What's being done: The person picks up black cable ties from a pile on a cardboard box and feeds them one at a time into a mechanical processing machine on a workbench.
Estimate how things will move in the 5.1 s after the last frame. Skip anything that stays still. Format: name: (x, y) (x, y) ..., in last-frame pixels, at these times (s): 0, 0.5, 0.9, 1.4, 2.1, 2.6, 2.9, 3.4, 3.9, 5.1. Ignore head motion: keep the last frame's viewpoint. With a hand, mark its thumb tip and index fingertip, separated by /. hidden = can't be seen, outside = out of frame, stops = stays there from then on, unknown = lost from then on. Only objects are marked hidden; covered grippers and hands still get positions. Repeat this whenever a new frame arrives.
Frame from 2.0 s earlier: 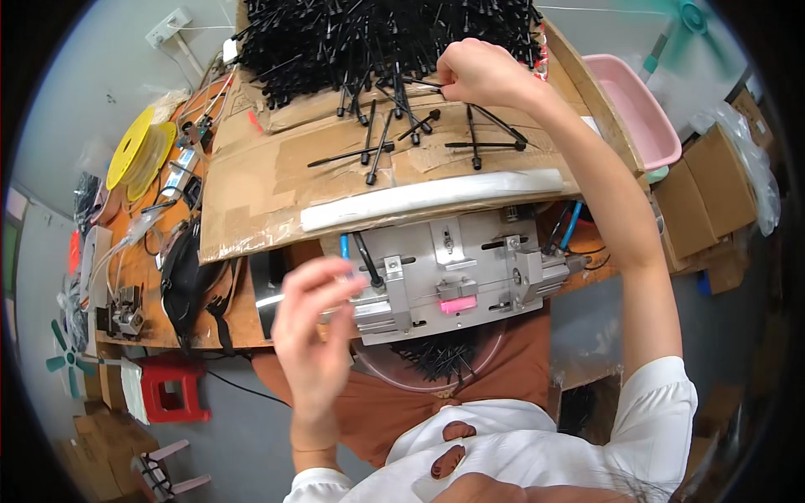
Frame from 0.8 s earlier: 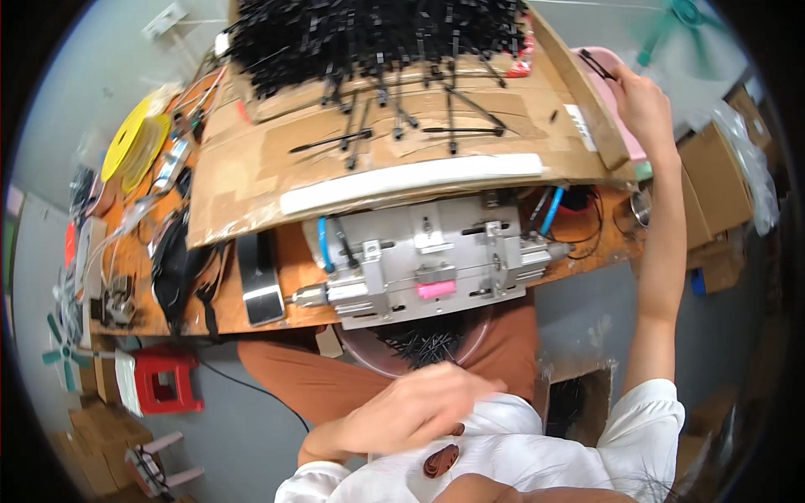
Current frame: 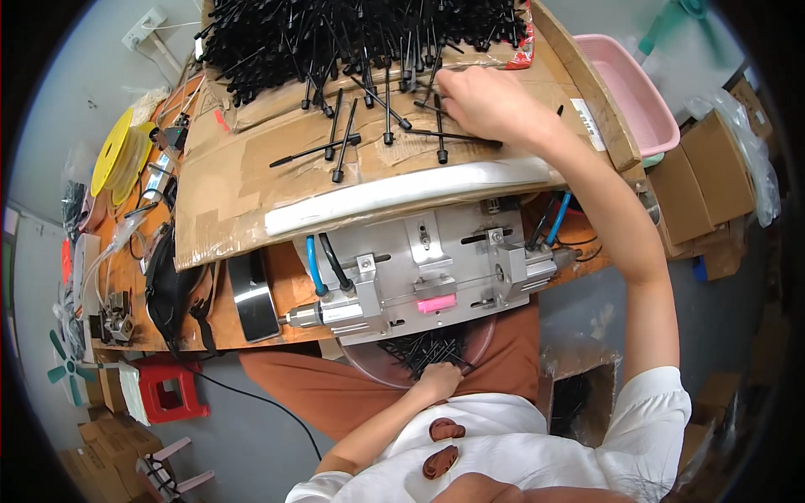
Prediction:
black cable tie: (345, 140) (345, 140) (339, 158) (340, 188) (436, 283) hidden hidden hidden hidden hidden
black cable tie: hidden (454, 67) (401, 110) (476, 43) (585, 148) (435, 288) (438, 286) (442, 296) hidden hidden
black cable tie: (333, 124) (333, 124) (333, 124) (333, 124) (333, 124) (341, 120) (333, 187) (315, 223) (433, 282) hidden
left hand: (462, 378)/(451, 379) (357, 188)/(354, 175) (334, 177)/(334, 168) (355, 258)/(336, 186) (447, 342)/(443, 295) (336, 136)/(336, 119) (331, 206)/(327, 187) (334, 277)/(337, 261) (433, 348)/(437, 300) (245, 212)/(252, 186)
right hand: (446, 102)/(454, 92) (499, 57)/(487, 49) (445, 94)/(433, 94) (508, 62)/(491, 46) (586, 206)/(588, 183) (444, 343)/(436, 303) (451, 344)/(442, 301) (384, 97)/(376, 92) (444, 40)/(435, 38) (450, 344)/(439, 300)

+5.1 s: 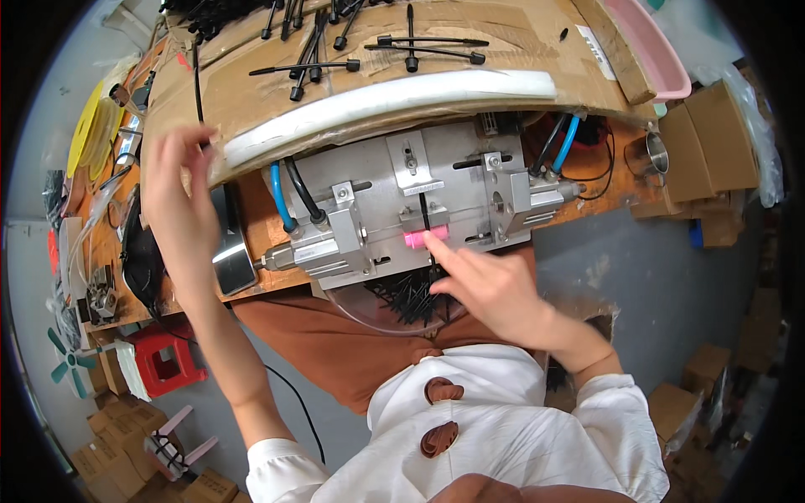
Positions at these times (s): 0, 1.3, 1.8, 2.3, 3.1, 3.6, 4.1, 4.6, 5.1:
black cable tie: (197, 88) (425, 250) hidden hidden hidden hidden hidden hidden hidden
black cable tie: (428, 50) (428, 50) (428, 50) (524, 15) (420, 221) hidden hidden hidden hidden
black cable tie: (434, 39) (433, 229) (428, 235) hidden hidden hidden hidden hidden hidden
black cable tie: (303, 67) (298, 63) (303, 132) (422, 216) hidden hidden hidden hidden hidden
black cable tie: hidden hidden (300, 59) (300, 59) (280, 104) (422, 214) (437, 255) hidden hidden
black cable tie: (410, 36) (410, 36) (410, 36) (410, 36) (410, 36) (402, 29) (456, 220) (431, 250) hidden
black cable tie: hidden hidden hidden (303, 42) (303, 42) (303, 42) (303, 42) (301, 109) (421, 216)
left hand: (200, 151)/(206, 120) (352, 60)/(327, 37) (314, 222)/(318, 196) (420, 291)/(428, 236) (288, 115)/(296, 97) (426, 288)/(427, 237) (323, 122)/(324, 77) (329, 206)/(326, 157) (420, 291)/(426, 233)
right hand: (440, 285)/(426, 233) (442, 289)/(436, 246) (474, 209)/(448, 158) (524, 20)/(504, 8) (431, 287)/(422, 240) (390, 42)/(396, 30) (463, 276)/(459, 233) (439, 229)/(418, 188) outside

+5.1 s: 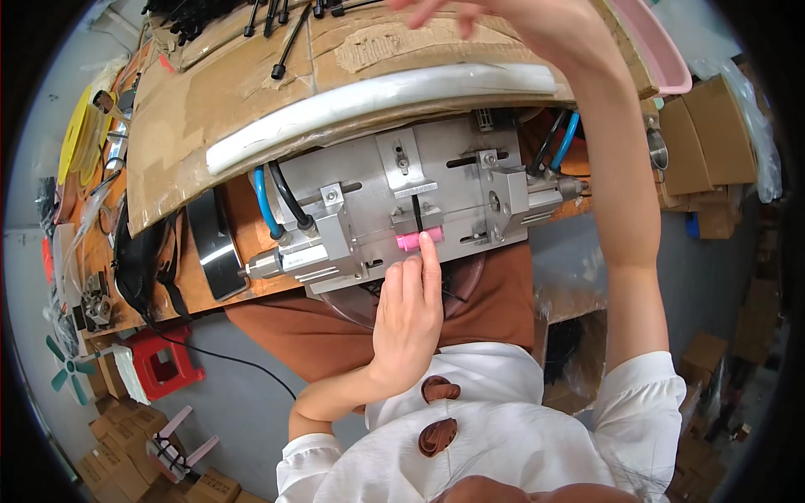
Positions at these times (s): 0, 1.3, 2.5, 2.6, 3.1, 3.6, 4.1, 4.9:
black cable tie: (292, 41) (421, 220) hidden hidden hidden hidden hidden hidden
black cable tie: hidden hidden (330, 27) (349, 63) (434, 247) (352, 224) (366, 195) (414, 208)
black cable tie: hidden hidden hidden hidden hidden hidden outside (555, 32)
left hand: (417, 290)/(423, 232) (422, 298)/(427, 241) (287, 106)/(298, 84) (344, 198)/(353, 186) (414, 288)/(420, 282) (363, 295)/(363, 282) (384, 273)/(382, 257) (425, 283)/(424, 228)
right hand: outside (528, 227)/(547, 178) (397, 2)/outside (415, 20)/(407, 18) (442, 218)/(422, 215) outside/(290, 1) (378, 0)/outside (566, 46)/(544, 21)

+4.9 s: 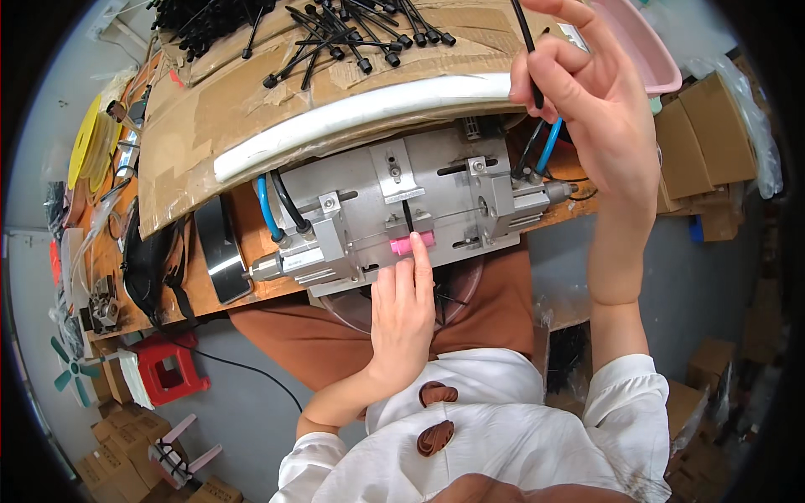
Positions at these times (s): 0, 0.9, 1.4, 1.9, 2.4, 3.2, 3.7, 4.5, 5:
black cable tie: (526, 40) (411, 237) hidden hidden hidden hidden hidden hidden hidden
black cable tie: (253, 34) (249, 88) (410, 220) (411, 224) hidden hidden hidden hidden hidden
black cable tie: hidden (507, 8) (548, 40) (489, 234) (410, 226) hidden hidden hidden hidden
black cable tie: hidden hidden hidden hidden hidden (298, 115) (230, 74) (411, 220) hidden
black cable tie: hidden hidden hidden hidden hidden (419, 12) (451, 82) (500, 249) (654, 32)
left hand: (420, 290)/(416, 236) (257, 143)/(260, 125) (419, 293)/(419, 244) (419, 298)/(412, 243) (385, 271)/(370, 210) (312, 133)/(309, 110) (247, 143)/(246, 108) (412, 288)/(414, 234) (310, 100)/(318, 90)
right hand: (531, 52)/(511, 31) (506, 29)/(497, 4) (608, 82)/(578, 58) (484, 263)/(496, 207) (424, 293)/(414, 243) (435, 7)/(439, 0) outside (495, 255)/(504, 222) (644, 29)/(646, 13)

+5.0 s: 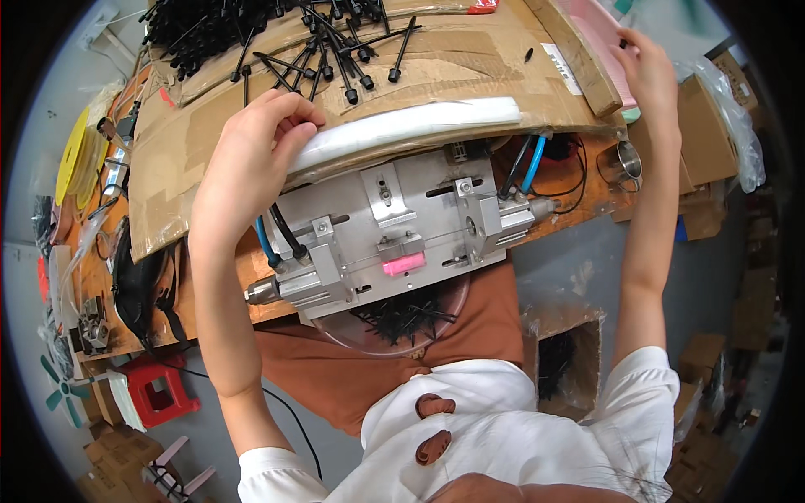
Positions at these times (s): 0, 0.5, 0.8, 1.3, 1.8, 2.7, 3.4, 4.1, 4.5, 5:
black cable tie: (306, 107) (282, 148) (391, 241) (395, 258) (399, 274) hidden hidden hidden hidden hidden
black cable tie: hidden hidden hidden (460, 254) (406, 255) hidden hidden hidden hidden hidden
black cable tie: hidden (290, 94) (290, 94) (290, 94) (292, 80) (380, 249) hidden hidden hidden hidden
black cable tie: (402, 49) (402, 49) (402, 49) (402, 49) (402, 49) hidden (397, 253) hidden hidden hidden
black cable tie: hidden (277, 82) (277, 82) (277, 82) (277, 82) (277, 82) (277, 102) (394, 248) (394, 259) hidden
black cable tie: hidden hidden hidden hidden hidden (338, 69) (338, 69) (356, 62) (446, 222) (407, 246)
black cable tie: hidden (333, 79) (333, 79) (333, 79) (333, 79) (333, 79) (333, 79) (333, 79) (333, 79) (343, 125)
left hand: (297, 129)/(304, 119) (314, 237)/(297, 169) (409, 312)/(401, 261) (387, 275)/(390, 214) (303, 91)/(295, 75) (392, 317)/(382, 268) (298, 113)/(278, 92) (403, 320)/(402, 269) (355, 234)/(361, 185) (318, 216)/(326, 177)
right hand: (613, 42)/(615, 26) (349, 14)/(350, 9) outside (457, 282)/(459, 238) (418, 313)/(409, 271) (404, 47)/(399, 35) (416, 315)/(407, 273) (364, 62)/(365, 61) (468, 235)/(452, 206) (422, 313)/(408, 268)

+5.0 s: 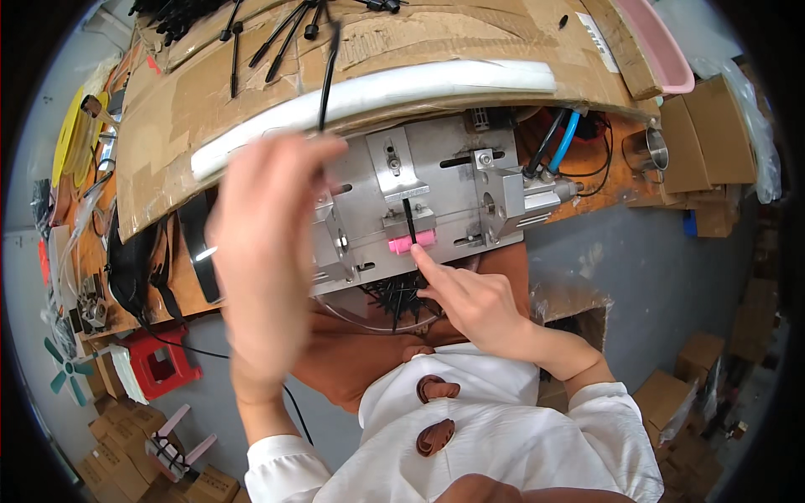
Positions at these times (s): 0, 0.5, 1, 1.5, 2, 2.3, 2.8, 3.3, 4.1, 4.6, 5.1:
black cable tie: (328, 80) (393, 221) hidden hidden hidden hidden hidden hidden hidden hidden hidden
black cable tie: hidden hidden (279, 4) (262, 33) hidden hidden hidden hidden hidden hidden hidden
black cable tie: hidden hidden hidden hidden (363, 14) (363, 14) (371, 22) outside hidden hidden hidden
black cable tie: hidden hidden hidden hidden (258, 79) (287, 58) (275, 103) (277, 102) (261, 126) (219, 45) (378, 230)
left hand: (303, 193)/(310, 146) (410, 289)/(402, 236) (272, 46)/(267, 23) (245, 66)/(243, 41) (263, 61)/(264, 44) (295, 55)/(296, 43) (287, 119)/(274, 101) (290, 111)/(270, 99) (289, 142)/(257, 127) (199, 93)/(202, 80) (396, 302)/(386, 251)
right hand: (425, 297)/(410, 249) (480, 263)/(489, 209) (326, 18)/(336, 7) (317, 25)/(309, 18) unknown

